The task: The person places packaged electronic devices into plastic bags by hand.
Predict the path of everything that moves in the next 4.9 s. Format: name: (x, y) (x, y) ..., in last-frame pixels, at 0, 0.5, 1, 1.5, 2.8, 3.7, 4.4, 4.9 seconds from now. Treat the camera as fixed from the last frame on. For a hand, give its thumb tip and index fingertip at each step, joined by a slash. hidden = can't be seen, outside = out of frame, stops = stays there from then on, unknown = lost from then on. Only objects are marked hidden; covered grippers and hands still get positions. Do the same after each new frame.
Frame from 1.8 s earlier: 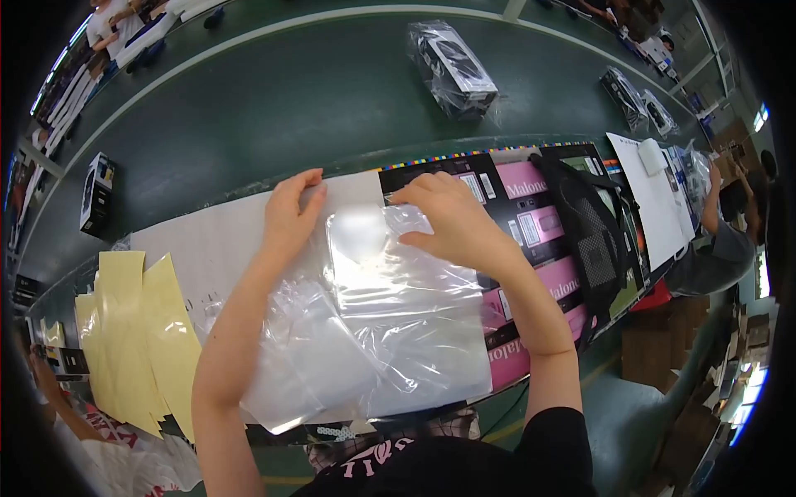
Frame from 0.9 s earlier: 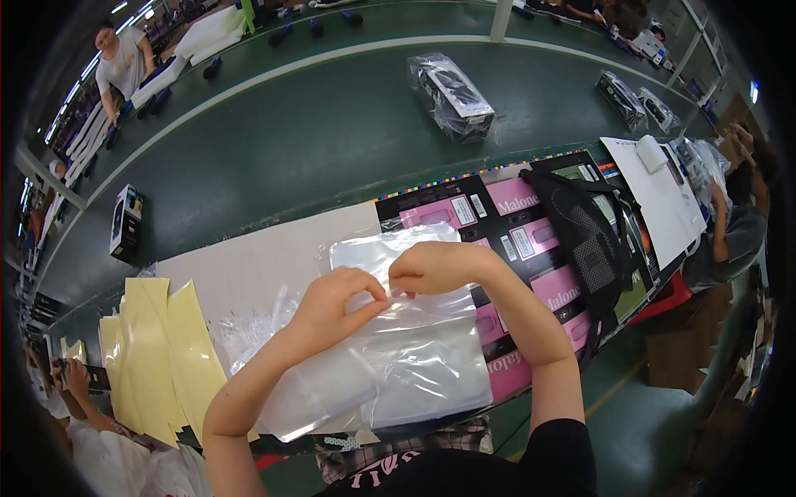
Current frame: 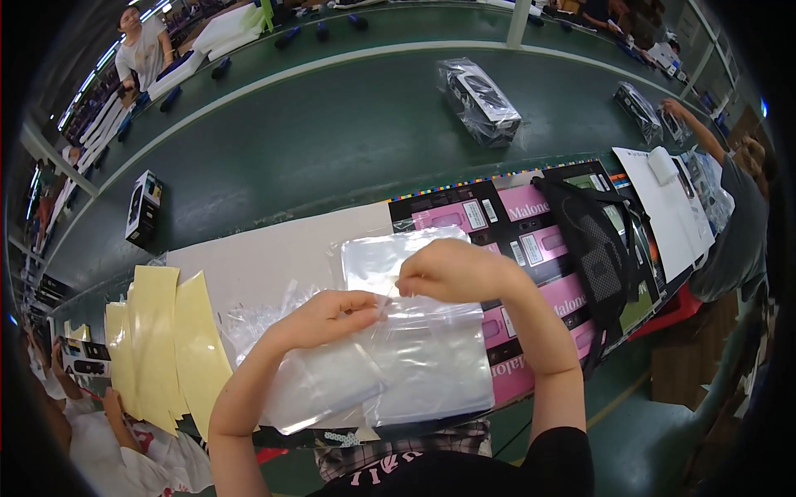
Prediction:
black and white speaker box: (144, 206) (144, 206) (144, 206) (144, 206) (156, 191) (243, 150) (278, 145) (289, 140)
clear plastic bag: (423, 348) (441, 295) (448, 265) (374, 312) (380, 304) (310, 318) (293, 248) (276, 177)
left hand: (375, 317)/(381, 316) (386, 335)/(386, 323) (351, 257)/(358, 262) (347, 255)/(362, 230) (171, 209)/(143, 206) (248, 228)/(251, 251) (250, 167)/(265, 187) (248, 124)/(260, 113)
right hand: (407, 291)/(417, 285) (436, 187)/(446, 201) (564, 148)/(547, 161) (377, 259)/(371, 252) (395, 258)/(399, 270) (331, 241)/(329, 246) (314, 144)/(309, 147) (313, 98)/(305, 94)

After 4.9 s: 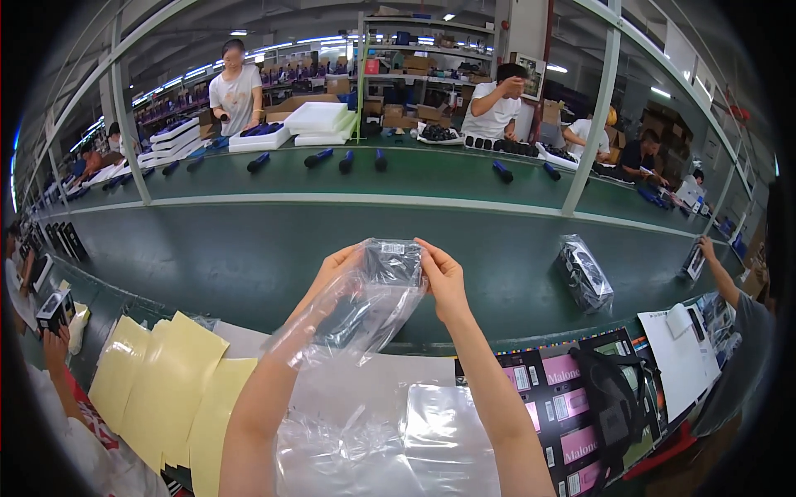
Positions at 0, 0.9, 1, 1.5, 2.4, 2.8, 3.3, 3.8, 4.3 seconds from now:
black and white speaker box: (388, 280) (410, 291) (401, 313) (407, 346) (516, 269) (527, 276) stops
clear plastic bag: (361, 304) (409, 287) (404, 311) (405, 351) (516, 269) (529, 278) stops
clear plastic bag: hidden hidden hidden hidden hidden (453, 458) (457, 474) (466, 463) (468, 448)
left hand: (358, 252)/(367, 244) (376, 290)/(382, 294) (379, 290)/(387, 297) (382, 274)/(387, 281) (402, 345)/(403, 337) (411, 355)/(410, 347) outside/(428, 488) (426, 418)/(422, 444) (436, 417)/(439, 404)
right hand: (423, 252)/(414, 244) (424, 302)/(423, 297) (431, 298)/(430, 295) (438, 306)/(421, 311) (499, 281)/(517, 256) (467, 475)/(468, 433) (469, 446)/(471, 442) (527, 400)/(482, 413) (506, 409)/(498, 411)

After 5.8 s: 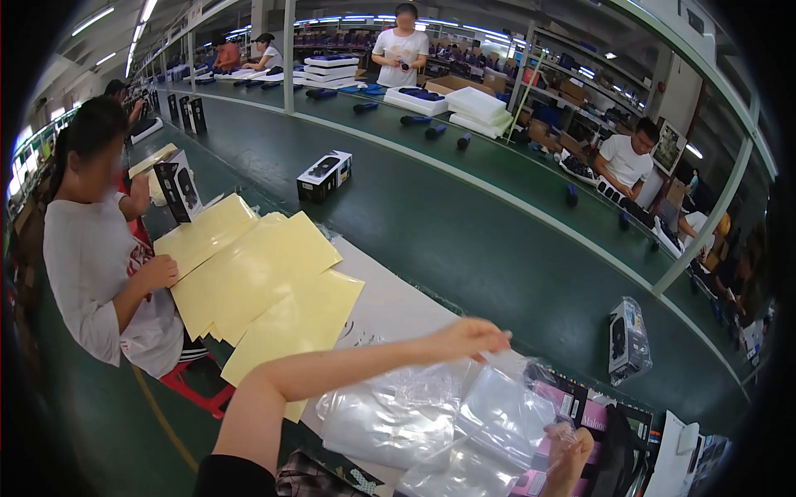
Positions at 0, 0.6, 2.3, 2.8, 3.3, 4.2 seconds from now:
black and white speaker box: (325, 175) (330, 173) (508, 259) (499, 268) (523, 286) (528, 324)
clear plastic bag: (498, 416) (511, 392) (469, 378) (451, 365) (503, 328) (535, 328)
left hand: (499, 330)/(499, 339) (325, 196)/(297, 173) (456, 286)/(455, 293) (466, 276)/(465, 287) (504, 251)/(510, 246) (482, 299)/(483, 298)
right hand: (569, 445)/(562, 442) (560, 404)/(559, 407) (487, 333)/(478, 334) (508, 297)/(502, 299) (552, 272)/(546, 274) (525, 316)/(519, 315)

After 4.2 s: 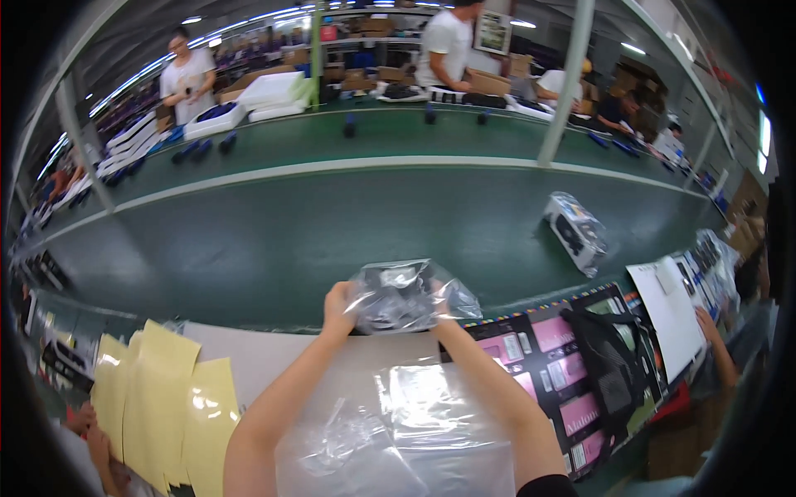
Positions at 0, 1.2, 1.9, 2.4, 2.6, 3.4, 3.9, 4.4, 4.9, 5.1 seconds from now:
black and white speaker box: (398, 296) (488, 231) (525, 259) stops
clear plastic bag: (408, 294) (489, 231) (525, 259) stops
clear plastic bag: hidden hidden (446, 420) (443, 424) (444, 423) (444, 427) (437, 426) (443, 433) (544, 396) (512, 411)
left hand: (340, 298)/(341, 295) (371, 353)/(374, 343) (394, 368)/(389, 351) (401, 382)/(393, 366) (401, 382)/(391, 372) (403, 372)/(406, 381) (397, 374)/(402, 387) (415, 370)/(417, 380) (424, 380)/(419, 377) (426, 385)/(422, 381)
right hand: (395, 283)/(388, 286) (463, 233)/(508, 203) (484, 343)/(481, 347) (488, 348)/(484, 351) (486, 350)/(482, 353) (472, 370)/(472, 365) (481, 380)/(480, 387) (508, 361)/(504, 371) (627, 332)/(610, 331) (531, 345)/(523, 352)

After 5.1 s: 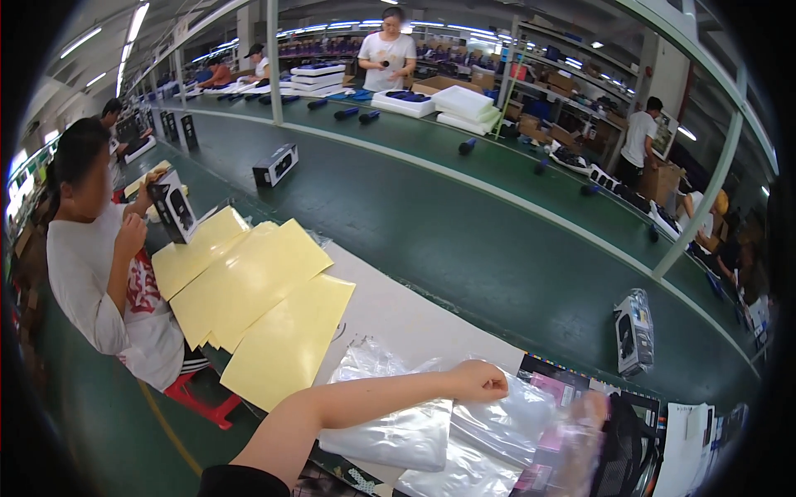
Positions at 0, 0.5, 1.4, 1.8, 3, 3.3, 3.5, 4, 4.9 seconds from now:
clear plastic bag: (547, 447) (491, 428) (468, 438) (474, 437) (467, 436) (487, 427) (483, 431) (483, 432) (480, 408)
left hand: (503, 391)/(499, 389) (502, 386)/(502, 391) (484, 369)/(479, 378) (486, 382)/(478, 387) (530, 391)/(559, 364) (650, 492)/outside (607, 447)/(585, 491) outside outside
right hand: (594, 404)/(584, 407) (536, 388)/(530, 383) (516, 387)/(515, 392) (516, 391)/(516, 393) (515, 394)/(514, 395) (519, 391)/(519, 391) (516, 394)/(516, 395) (518, 394)/(518, 395) (530, 398)/(529, 402)

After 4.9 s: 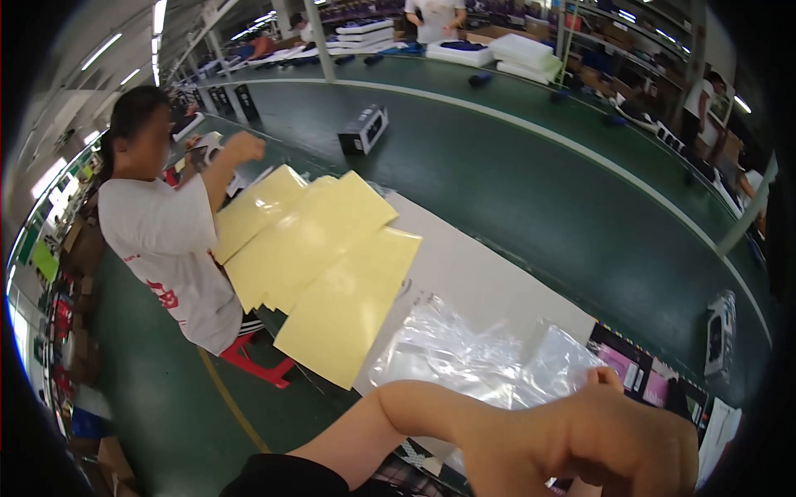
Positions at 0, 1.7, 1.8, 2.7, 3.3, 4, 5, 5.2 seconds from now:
clear plastic bag: (541, 379) (551, 368) (552, 367) (546, 379) (542, 411) (542, 402) stops

